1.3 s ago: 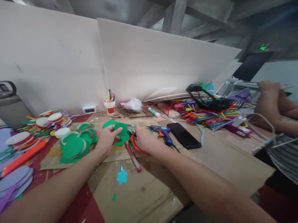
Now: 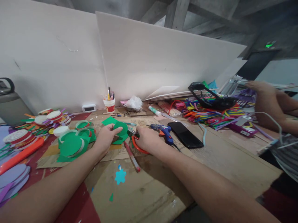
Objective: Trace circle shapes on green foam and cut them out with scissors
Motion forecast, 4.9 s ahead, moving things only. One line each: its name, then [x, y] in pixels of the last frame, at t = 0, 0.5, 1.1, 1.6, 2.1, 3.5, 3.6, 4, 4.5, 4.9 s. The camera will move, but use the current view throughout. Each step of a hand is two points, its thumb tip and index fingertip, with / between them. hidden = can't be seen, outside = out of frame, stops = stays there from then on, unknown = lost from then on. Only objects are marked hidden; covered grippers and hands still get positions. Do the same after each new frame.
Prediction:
red and yellow handled scissors: [136, 139] [136, 140] [138, 144] [138, 144] [138, 144] [138, 144] [138, 144] [138, 144] [136, 140] [137, 130]
green foam circle: [121, 129] [118, 127] [127, 128] [128, 124] [125, 127] [127, 128] [127, 127] [126, 128] [118, 127] [115, 126]
left hand: [125, 127]/[120, 128] [122, 125]/[119, 126] [126, 123]/[127, 125] [123, 124]/[128, 126] [128, 127]/[128, 128] [130, 129]/[129, 129] [129, 128]/[129, 126] [128, 125]/[124, 127] [121, 123]/[116, 126] [118, 123]/[116, 124]
right hand: [138, 138]/[138, 134] [134, 135]/[137, 134] [130, 128]/[133, 129] [130, 126]/[134, 127] [128, 128]/[132, 130] [130, 128]/[131, 129] [130, 128]/[132, 129] [129, 128]/[130, 130] [139, 143]/[139, 138] [137, 134]/[134, 128]

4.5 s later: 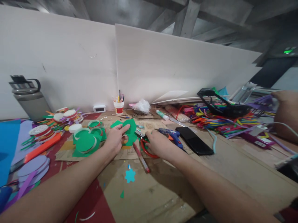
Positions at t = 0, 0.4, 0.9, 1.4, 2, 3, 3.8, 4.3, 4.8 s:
red and yellow handled scissors: [145, 141] [147, 131] [147, 129] [146, 132] stops
green foam circle: [129, 127] [126, 126] [125, 119] [128, 121] [128, 121] [126, 120] [124, 120] [123, 121] [121, 120]
left hand: [132, 124]/[127, 126] [129, 123]/[127, 124] [127, 116]/[125, 115] [130, 117]/[128, 118] [130, 117]/[128, 119] [130, 117]/[129, 118] [128, 117]/[128, 117] [126, 119]/[125, 119] [124, 117]/[123, 117]
right hand: [148, 144]/[147, 140] [146, 135]/[143, 130] [142, 131]/[140, 126] [137, 132]/[141, 134] [137, 134]/[142, 135] [138, 134]/[140, 134] [138, 134]/[138, 134] [137, 136]/[138, 136] [137, 134]/[141, 136]

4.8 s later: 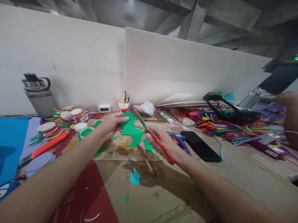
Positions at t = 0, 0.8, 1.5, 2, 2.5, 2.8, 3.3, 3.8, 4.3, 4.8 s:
red and yellow handled scissors: [152, 134] [152, 135] [153, 135] [153, 135] [152, 136] [152, 136] [152, 137] [149, 146] [149, 148] [149, 150]
green foam circle: [128, 121] [133, 120] [133, 121] [134, 125] [131, 125] [131, 125] [130, 125] [134, 128] [135, 131] [137, 132]
left hand: [131, 118]/[130, 118] [136, 117]/[134, 116] [137, 117]/[135, 118] [138, 122]/[137, 122] [134, 123]/[134, 123] [134, 124]/[135, 123] [134, 124]/[134, 123] [137, 125]/[135, 126] [138, 128]/[133, 131] [140, 129]/[137, 130]

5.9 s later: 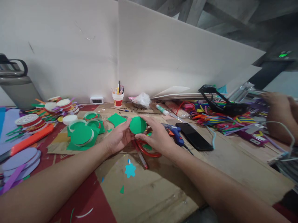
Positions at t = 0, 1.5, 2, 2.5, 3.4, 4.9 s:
red and yellow handled scissors: [146, 146] [147, 126] [156, 118] [166, 118] [144, 146] [146, 149]
green foam circle: [138, 126] [119, 108] [128, 95] [128, 124] [119, 118] [127, 123]
left hand: [132, 117]/[140, 119] [120, 104]/[119, 106] [126, 92]/[130, 93] [131, 119]/[129, 120] [121, 115]/[119, 115] [128, 122]/[128, 120]
right hand: [136, 135]/[137, 116] [149, 129]/[148, 119] [153, 116]/[152, 114] [157, 116]/[156, 114] [143, 151]/[142, 142] [163, 135]/[158, 136]

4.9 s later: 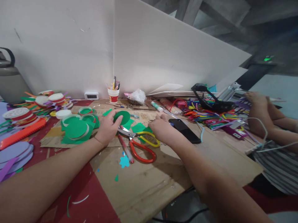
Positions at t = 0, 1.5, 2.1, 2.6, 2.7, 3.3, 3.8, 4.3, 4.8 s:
green foam circle: [122, 118] [135, 119] [134, 119] [123, 112] [120, 112] [122, 115] [123, 117] [122, 116] [103, 151]
squarish green foam piece: [139, 128] [139, 128] [139, 128] [139, 128] [139, 128] [133, 124] [140, 113] [140, 110] [141, 114]
left hand: [123, 117]/[123, 115] [133, 120]/[133, 123] [133, 119]/[131, 121] [125, 113]/[122, 115] [122, 113]/[118, 115] [121, 114]/[119, 119] [123, 115]/[120, 117] [123, 115]/[119, 116] [102, 148]/[110, 139]
right hand: [156, 129]/[151, 131] [141, 118]/[139, 118] [139, 118]/[140, 120] [142, 119]/[141, 120] [141, 126]/[139, 124] [135, 132]/[137, 124] [143, 108]/[143, 111] [141, 110]/[146, 106] [142, 111]/[144, 107]

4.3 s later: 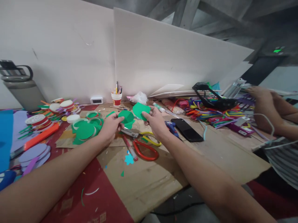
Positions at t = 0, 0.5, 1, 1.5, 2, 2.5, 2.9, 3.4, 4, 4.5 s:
red and yellow handled scissors: [142, 141] [142, 141] [142, 141] [142, 141] [141, 140] [144, 119] [142, 119] [146, 118] [145, 121] [141, 123]
green foam circle: [126, 118] [110, 150] [110, 154] stops
squarish green foam piece: [141, 111] [142, 115] [135, 121] [127, 117] [107, 99] [107, 102] [115, 104] [106, 91] [126, 96] [122, 101]
left hand: [126, 117]/[123, 118] [109, 147]/[116, 139] [122, 122]/[119, 123] [127, 118]/[124, 117] [111, 103]/[104, 103] [110, 105]/[106, 105] [119, 107]/[115, 106] [110, 95]/[107, 95] [131, 100]/[127, 99] [128, 103]/[123, 103]
right hand: [142, 111]/[147, 108] [143, 113]/[146, 109] [138, 120]/[139, 114] [135, 123]/[136, 118] [142, 144]/[138, 138] [142, 123]/[140, 111] [136, 121]/[139, 120] [140, 119]/[137, 112] [136, 118]/[135, 118] [133, 121]/[132, 120]

